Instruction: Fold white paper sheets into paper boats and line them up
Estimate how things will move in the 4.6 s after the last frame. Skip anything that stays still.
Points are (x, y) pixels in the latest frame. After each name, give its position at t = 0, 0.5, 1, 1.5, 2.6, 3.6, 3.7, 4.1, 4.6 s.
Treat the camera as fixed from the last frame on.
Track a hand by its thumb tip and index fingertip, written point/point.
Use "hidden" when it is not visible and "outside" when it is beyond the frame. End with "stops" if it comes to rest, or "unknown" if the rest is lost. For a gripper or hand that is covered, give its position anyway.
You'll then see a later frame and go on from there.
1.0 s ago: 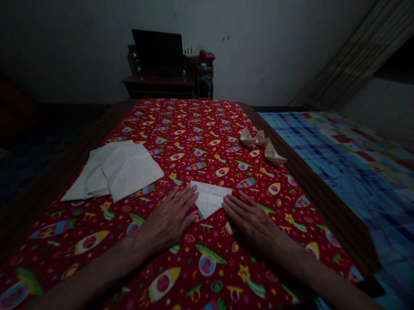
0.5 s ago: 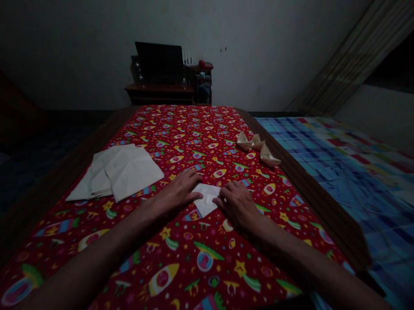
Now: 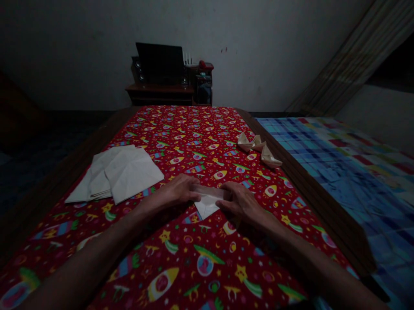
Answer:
folded white paper: (208, 199) (202, 193) (204, 191) (204, 191) (204, 191) (202, 192) (202, 192) (200, 188) (200, 185)
left hand: (197, 196)/(193, 195) (187, 194)/(191, 195) (191, 197)/(190, 202) (190, 192)/(185, 199) (189, 214)/(212, 198) (173, 210)/(187, 199) (174, 206)/(187, 196) (184, 197)/(185, 178) (198, 192)/(202, 193)
right hand: (219, 201)/(222, 195) (216, 197)/(216, 198) (220, 197)/(220, 202) (221, 190)/(227, 198) (222, 190)/(223, 189) (212, 204)/(206, 201) (210, 202)/(205, 200) (210, 194)/(208, 195) (208, 190)/(208, 189)

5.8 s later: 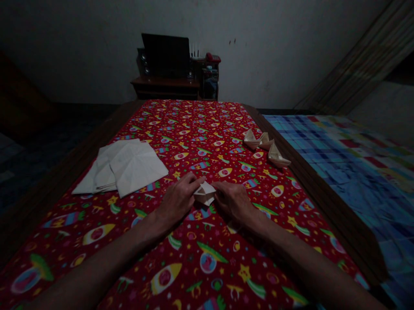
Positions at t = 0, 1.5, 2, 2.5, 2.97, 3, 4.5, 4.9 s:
left hand: (193, 192)/(205, 183) (199, 204)/(207, 187) (197, 201)/(195, 204) (195, 195)/(192, 201) (192, 206)/(209, 193) (191, 207)/(210, 194) (198, 195)/(194, 197) (201, 190)/(197, 200)
right hand: (217, 194)/(212, 191) (216, 203)/(211, 199) (215, 196)/(215, 200) (215, 191)/(220, 195) (214, 191)/(220, 195) (214, 192)/(220, 195) (213, 192)/(216, 194) (205, 203)/(203, 195)

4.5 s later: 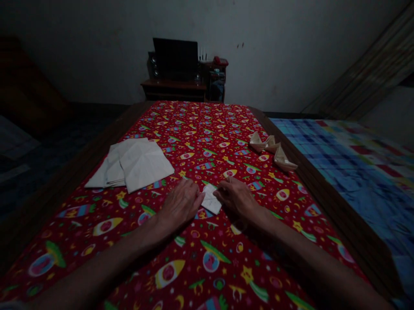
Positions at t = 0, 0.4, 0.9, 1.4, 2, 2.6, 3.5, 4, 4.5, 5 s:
folded white paper: (211, 199) (210, 193) (211, 187) (209, 190) (209, 189) (207, 190) (208, 185) (209, 187) stops
left hand: (203, 194)/(198, 196) (206, 190)/(201, 198) (209, 184)/(210, 184) (203, 191)/(206, 192) (204, 193)/(206, 192) (203, 189)/(209, 190) (200, 187)/(199, 191) (200, 188)/(199, 193) (198, 191)/(195, 196) (197, 191)/(207, 179)
right hand: (217, 192)/(220, 194) (210, 202)/(208, 194) (219, 177)/(217, 182) (218, 193)/(217, 195) (216, 204)/(206, 200) (212, 208)/(207, 200) (217, 188)/(216, 193) (218, 189)/(217, 192) (218, 190)/(222, 196) (217, 190)/(222, 196)

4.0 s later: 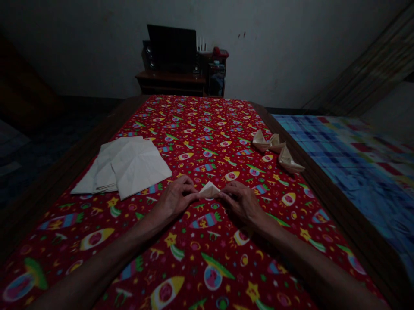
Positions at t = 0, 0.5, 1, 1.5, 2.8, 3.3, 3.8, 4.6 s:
left hand: (200, 193)/(198, 198) (197, 196)/(194, 201) (197, 196)/(207, 184) (188, 214)/(212, 197) (178, 212)/(197, 198) (190, 212)/(206, 198) (190, 199)/(201, 187) (207, 190)/(212, 174)
right hand: (219, 194)/(219, 197) (219, 195)/(224, 202) (218, 194)/(224, 201) (218, 194)/(225, 199) (227, 217)/(218, 202) (215, 212)/(209, 202) (215, 198)/(213, 197) (215, 189)/(214, 189)

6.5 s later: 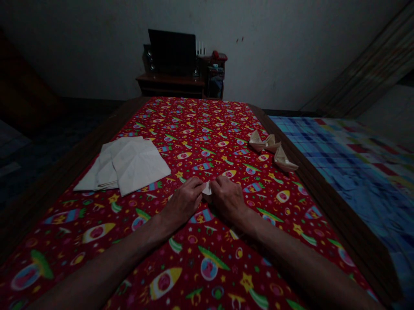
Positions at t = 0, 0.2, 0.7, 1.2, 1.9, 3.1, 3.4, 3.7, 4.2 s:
folded white paper: (207, 190) (207, 194) (208, 195) (210, 194) (209, 196) (206, 201) (207, 201) (207, 205) (208, 206)
left hand: (203, 191)/(209, 191) (203, 194)/(210, 193) (197, 202)/(209, 192) (200, 226)/(213, 206) (201, 216)/(210, 201) (206, 190)/(206, 194) (207, 193)/(208, 194) (209, 195)/(211, 197) (204, 191)/(205, 193)
right hand: (213, 190)/(213, 189) (216, 197)/(211, 189) (218, 204)/(210, 194) (218, 209)/(211, 202) (215, 202)/(213, 199) (214, 197)/(213, 197) (214, 197)/(213, 202) (215, 201)/(215, 205) (219, 197)/(221, 201)

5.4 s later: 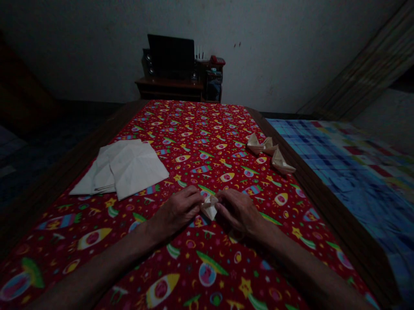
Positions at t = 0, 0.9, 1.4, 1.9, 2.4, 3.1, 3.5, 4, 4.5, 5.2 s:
folded white paper: (210, 208) (210, 199) (208, 196) (208, 196) (207, 197) (208, 200) (207, 199) (208, 198) (203, 197) (205, 205)
left hand: (201, 203)/(206, 207) (197, 199)/(201, 197) (199, 199)/(199, 203) (197, 199)/(193, 203) (193, 198)/(192, 198) (201, 204)/(197, 204) (197, 202)/(193, 202) (202, 201)/(196, 196) (203, 205)/(204, 191) (204, 211)/(210, 195)
right hand: (219, 206)/(215, 201) (227, 199)/(227, 202) (218, 204)/(215, 185) (224, 197)/(223, 198) (222, 201)/(223, 204) (221, 199)/(222, 204) (222, 197)/(226, 203) (223, 197)/(226, 204) (221, 199)/(224, 206) (221, 208)/(220, 206)

